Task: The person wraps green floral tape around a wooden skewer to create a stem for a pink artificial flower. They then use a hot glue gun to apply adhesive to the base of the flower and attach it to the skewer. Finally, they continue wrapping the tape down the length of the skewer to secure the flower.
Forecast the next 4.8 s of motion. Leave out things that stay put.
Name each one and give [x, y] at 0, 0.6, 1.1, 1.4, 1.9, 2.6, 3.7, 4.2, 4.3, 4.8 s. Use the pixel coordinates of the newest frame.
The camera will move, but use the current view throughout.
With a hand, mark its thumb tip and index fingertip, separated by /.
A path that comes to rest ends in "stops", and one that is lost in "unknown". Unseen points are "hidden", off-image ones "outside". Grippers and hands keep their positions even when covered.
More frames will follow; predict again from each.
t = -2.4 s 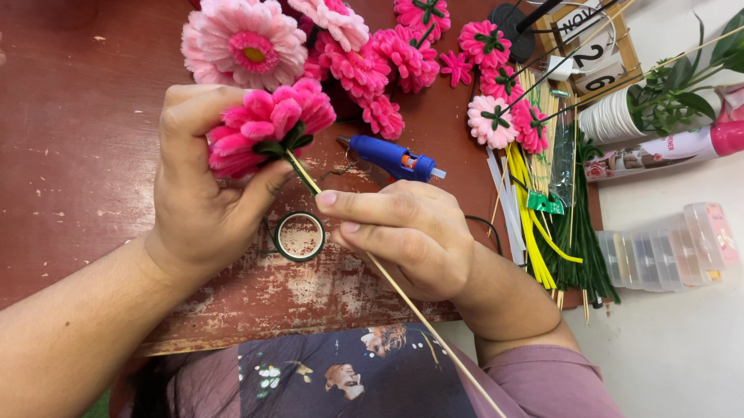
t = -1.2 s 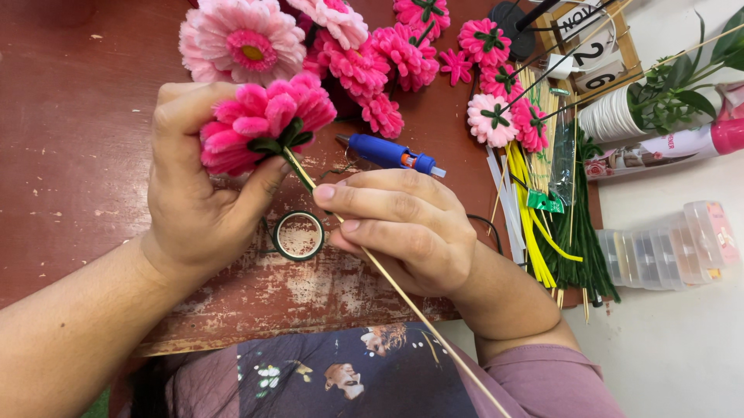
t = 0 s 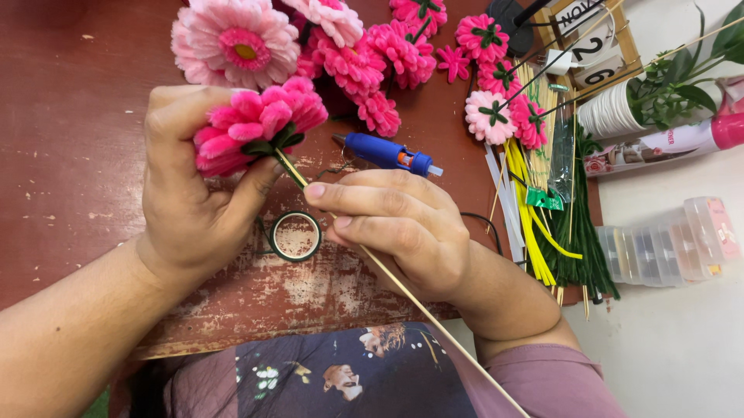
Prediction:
left hand: [272, 155]/[229, 99] [273, 155]/[230, 98] [271, 154]/[228, 96] [270, 151]/[226, 94] [275, 151]/[222, 91] stops

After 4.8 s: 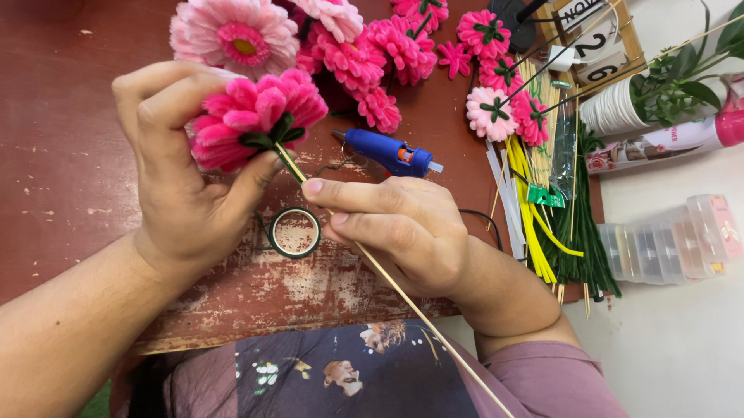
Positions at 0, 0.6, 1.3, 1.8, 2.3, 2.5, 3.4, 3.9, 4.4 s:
left hand: [274, 149]/[219, 82] [275, 151]/[221, 85] [277, 153]/[218, 82] [275, 154]/[221, 80] [277, 155]/[219, 79] [278, 156]/[223, 79] [284, 166]/[225, 86] [280, 166]/[218, 78] [279, 167]/[207, 71]

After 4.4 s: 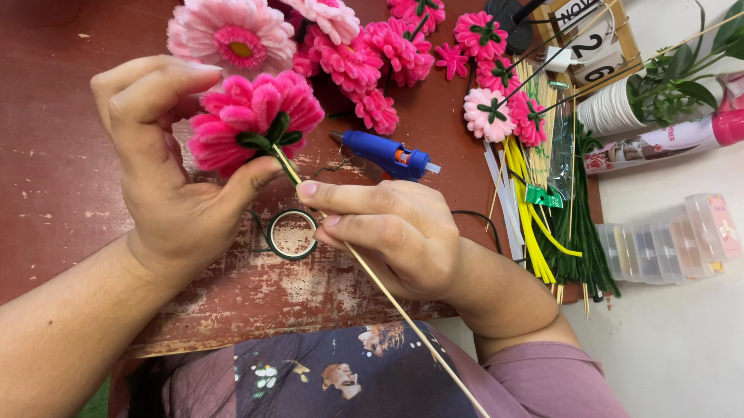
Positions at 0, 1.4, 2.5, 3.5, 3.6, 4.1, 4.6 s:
hot pink flower on wooden skewer: [256, 122] [260, 126] [267, 118] [266, 83] [261, 77] [204, 157] [229, 78]
green floral tape roll: [292, 235] [292, 235] [292, 235] [292, 235] [292, 235] [289, 238] [292, 202]
left hand: [274, 167]/[201, 72] [273, 170]/[208, 77] [292, 151]/[194, 49] [304, 164]/[325, 142] [301, 162]/[319, 139] [213, 82]/[220, 86] [240, 101]/[260, 75]
right hand: [323, 239]/[329, 224] [319, 242]/[327, 226] [328, 208]/[337, 199] [312, 189]/[306, 189] [315, 188]/[299, 183] [277, 289]/[265, 218] [286, 230]/[279, 183]

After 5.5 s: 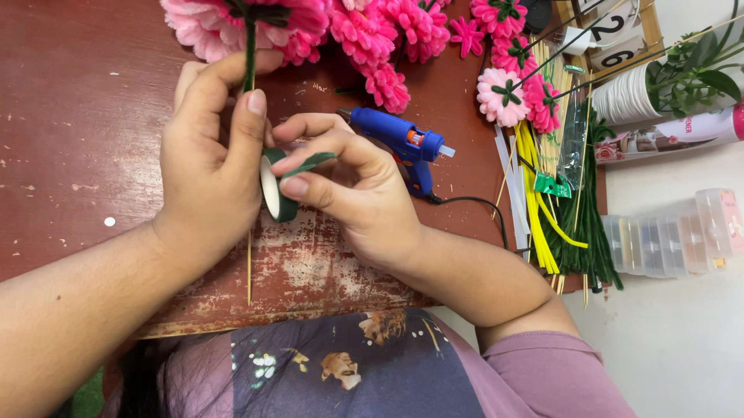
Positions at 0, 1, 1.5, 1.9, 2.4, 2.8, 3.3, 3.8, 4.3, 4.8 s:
hot pink flower on wooden skewer: [252, 16] [234, 15] [341, 45] [338, 41] [325, 29] [310, 16] [310, 17] [314, 23] [317, 30] [320, 30]
green floral tape roll: [278, 186] [273, 172] [356, 190] [337, 178] [314, 190] [322, 183] [322, 175] [326, 163] [326, 160] [330, 155]
left hand: [253, 89]/[270, 59] [245, 78]/[266, 63] [288, 127]/[315, 98] [297, 131]/[296, 68] [284, 118]/[279, 55] [271, 107]/[265, 42] [274, 107]/[266, 41] [278, 114]/[273, 49] [283, 124]/[282, 58] [285, 127]/[285, 61]
right hand: [287, 185]/[284, 169] [355, 183]/[341, 170] [359, 128]/[358, 122] [340, 113]/[345, 113] [319, 136]/[322, 133] [349, 120]/[325, 105] [322, 119]/[329, 95] [329, 121]/[320, 102] [334, 115]/[327, 79] [334, 114]/[324, 76]

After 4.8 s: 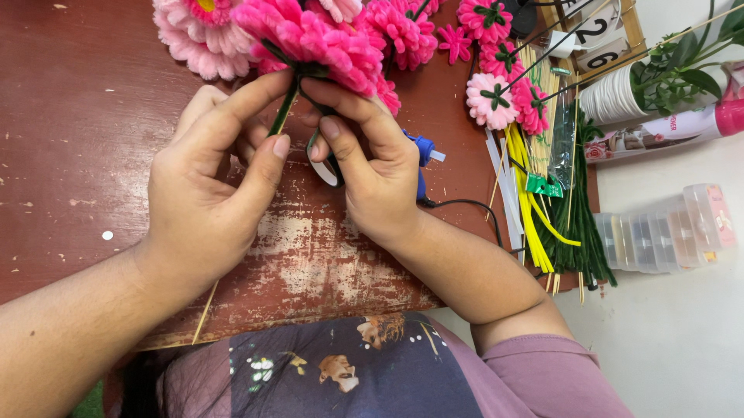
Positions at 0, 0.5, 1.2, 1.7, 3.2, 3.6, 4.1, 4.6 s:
hot pink flower on wooden skewer: [310, 44] [309, 46] [307, 36] [322, 49] [352, 77] [342, 78] [338, 69] [340, 71]
green floral tape roll: [324, 163] [320, 155] [310, 159] [322, 156] [324, 166] [325, 165] [325, 162] [316, 175]
left hand: [280, 138]/[278, 74] [279, 137]/[276, 76] [277, 129]/[278, 82] [283, 138]/[285, 92] [304, 158]/[314, 130] [312, 163]/[299, 140] [298, 148]/[302, 149] [295, 147]/[308, 150]
right hand: [327, 124]/[316, 87] [322, 123]/[307, 88] [313, 140]/[336, 117] [337, 119]/[334, 113] [353, 124]/[340, 118] [352, 121]/[363, 141] [340, 117]/[342, 118] [343, 117]/[338, 123]

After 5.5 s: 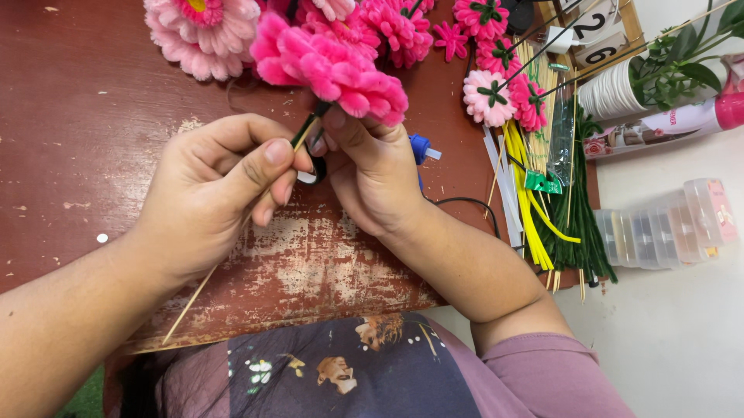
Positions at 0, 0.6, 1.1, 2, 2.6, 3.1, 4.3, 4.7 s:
hot pink flower on wooden skewer: [330, 72] [336, 77] [316, 58] [328, 71] [344, 88] [337, 83] [346, 94] [359, 83]
green floral tape roll: [312, 170] [320, 164] [318, 150] [314, 156] [319, 172] [314, 172] [308, 154] [329, 174]
left hand: [288, 148]/[300, 161] [297, 159]/[304, 155] [282, 140]/[297, 151] [299, 159]/[290, 153] [293, 159]/[312, 181] [299, 162]/[302, 163] [300, 168]/[317, 191] [313, 184]/[302, 165]
right hand: [332, 116]/[336, 133] [335, 119]/[332, 110] [330, 109]/[329, 98] [341, 116]/[347, 134] [331, 140]/[324, 99] [326, 130]/[325, 103] [328, 156]/[317, 140] [333, 138]/[329, 126]

